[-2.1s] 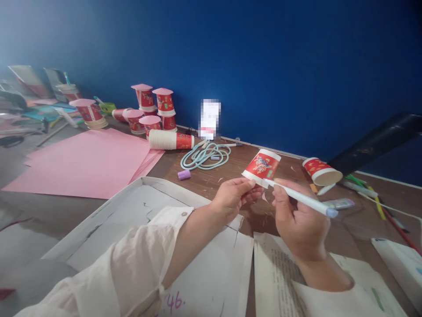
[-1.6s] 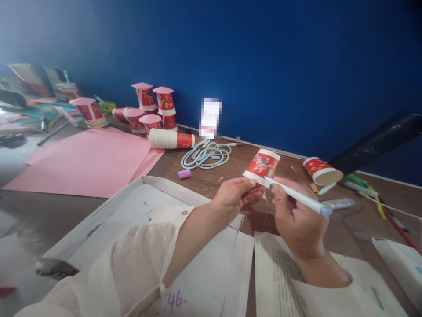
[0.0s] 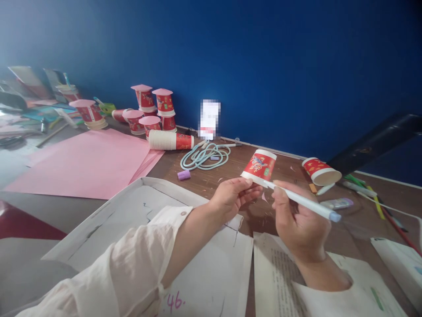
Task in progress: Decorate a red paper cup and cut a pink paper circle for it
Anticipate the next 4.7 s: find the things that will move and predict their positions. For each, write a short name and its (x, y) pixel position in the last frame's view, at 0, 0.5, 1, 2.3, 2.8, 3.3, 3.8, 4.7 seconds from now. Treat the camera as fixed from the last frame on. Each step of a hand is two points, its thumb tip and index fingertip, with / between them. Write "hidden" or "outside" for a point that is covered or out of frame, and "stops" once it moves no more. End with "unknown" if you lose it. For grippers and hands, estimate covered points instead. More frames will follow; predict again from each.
white marker pen: (304, 201) (304, 200) (297, 197) (309, 199) (304, 197) (301, 200) (305, 199) (289, 197)
left hand: (251, 181)/(256, 182) (251, 183)/(258, 181) (252, 183)/(258, 183) (251, 181)/(256, 180) (250, 180)/(257, 181) (260, 184)/(265, 185) (253, 179)/(256, 181) (262, 182)/(260, 186)
right hand: (276, 191)/(274, 182) (280, 190)/(279, 180) (276, 189)/(273, 181) (290, 187)/(290, 174) (276, 182)/(280, 186) (271, 187)/(274, 186) (285, 189)/(286, 174) (271, 189)/(268, 178)

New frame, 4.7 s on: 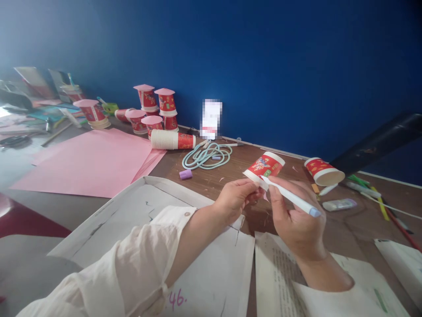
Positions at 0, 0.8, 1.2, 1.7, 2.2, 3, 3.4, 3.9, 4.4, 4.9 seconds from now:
red paper cup: (265, 169) (263, 168) (263, 168) (263, 169) (261, 168) (261, 168) (260, 168) (260, 167) (265, 167) (280, 177)
white marker pen: (291, 196) (290, 197) (292, 197) (293, 200) (293, 199) (295, 200) (297, 200) (296, 200) (313, 191) (309, 192)
left hand: (264, 182)/(263, 185) (261, 181)/(260, 184) (259, 179)/(260, 180) (256, 180)/(261, 179) (254, 178)/(259, 178) (254, 177)/(260, 175) (252, 177)/(257, 175) (251, 176)/(256, 175) (250, 175)/(253, 176) (269, 188)/(272, 188)
right hand: (273, 189)/(270, 178) (274, 190)/(271, 180) (274, 189)/(273, 180) (274, 190)/(273, 181) (275, 190)/(273, 181) (276, 191)/(274, 181) (277, 191)/(275, 182) (278, 191)/(275, 183) (301, 176)/(296, 174) (291, 174)/(284, 172)

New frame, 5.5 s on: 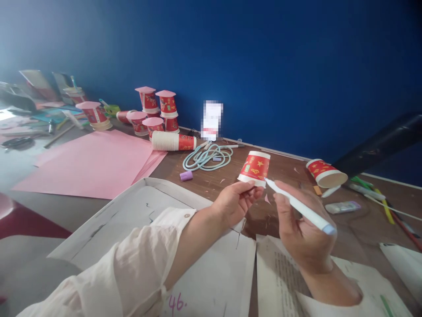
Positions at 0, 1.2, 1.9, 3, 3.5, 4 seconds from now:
red paper cup: (255, 168) (255, 169) (255, 167) (259, 173) (259, 175) (263, 176)
white marker pen: (299, 206) (289, 202) (288, 203) (315, 192) (305, 192) (307, 192)
left hand: (253, 182)/(257, 182) (255, 183)/(258, 181) (254, 183)/(256, 182) (253, 187)/(259, 186) (256, 192)/(260, 188) (258, 197)/(266, 190)
right hand: (278, 197)/(279, 183) (271, 195)/(268, 183) (269, 196)/(263, 187) (304, 185)/(305, 173) (294, 188)/(295, 174) (294, 188)/(297, 173)

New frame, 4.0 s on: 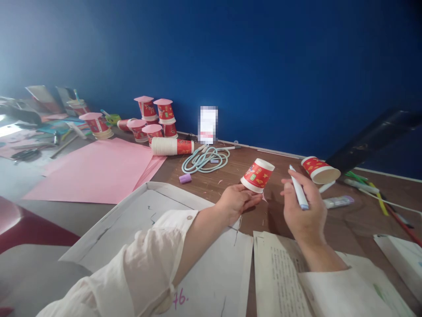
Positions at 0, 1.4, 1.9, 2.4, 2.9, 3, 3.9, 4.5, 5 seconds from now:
white marker pen: (299, 188) (294, 189) (293, 189) (293, 188) (298, 188) (298, 188) (320, 211) (312, 212) (308, 208)
small lavender marker cap: (216, 160) (216, 160) (216, 160) (216, 160) (226, 165) (228, 166) (261, 181) (260, 178) (263, 185)
left hand: (254, 195)/(261, 189) (256, 195)/(262, 189) (250, 195)/(256, 194) (247, 193)/(248, 186) (216, 161)/(217, 164) (215, 162)/(215, 166) (257, 185)/(262, 177) (260, 176)/(253, 177) (265, 183)/(259, 182)
right hand: (286, 185)/(289, 171) (283, 185)/(284, 172) (282, 185)/(283, 172) (284, 185)/(284, 172) (289, 184)/(289, 171) (290, 184)/(289, 172) (293, 204)/(292, 189) (283, 204)/(286, 189) (284, 201)/(280, 189)

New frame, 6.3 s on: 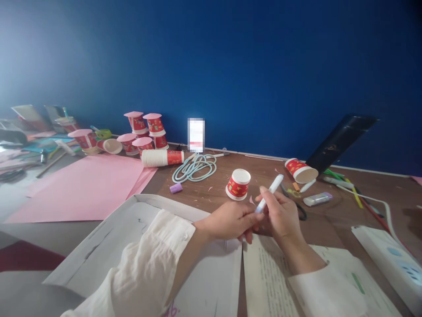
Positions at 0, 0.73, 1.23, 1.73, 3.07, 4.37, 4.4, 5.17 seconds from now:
white marker pen: (270, 192) (263, 196) (262, 196) (261, 196) hidden (268, 194) (268, 195) (266, 182)
left hand: (265, 216)/(254, 231) (262, 222)/(252, 238) (258, 220)/(255, 236) (258, 220)/(255, 238) (245, 194)/(240, 199) (260, 210)/(250, 217) (260, 210)/(250, 218) (274, 234)/(255, 222)
right hand: (260, 187)/(258, 201) (253, 192)/(256, 206) (252, 195)/(254, 207) (251, 195)/(251, 207) unknown

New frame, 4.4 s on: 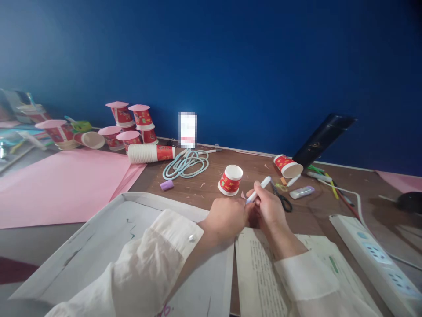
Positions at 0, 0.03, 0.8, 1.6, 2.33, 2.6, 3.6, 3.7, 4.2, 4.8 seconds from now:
red paper cup: (231, 180) (231, 180) (230, 180) (255, 174) (248, 181) (234, 174) stops
white marker pen: (259, 189) (259, 190) (257, 178) (281, 171) (275, 177) (283, 190) (258, 197) (258, 197) (259, 196) (261, 196)
left hand: (251, 204)/(241, 212) (251, 204)/(241, 212) (264, 226)/(246, 216) (239, 192)/(240, 192) (243, 192)/(244, 192) (234, 185)/(236, 186) (241, 185)/(242, 188) (241, 185)/(242, 188) (241, 185)/(242, 190) (243, 186)/(245, 192)
right hand: (252, 180)/(250, 196) (253, 179)/(252, 195) (238, 181)/(255, 167) (273, 165)/(269, 162) (268, 170)/(266, 165) (270, 181)/(272, 165) (243, 192)/(240, 183) stops

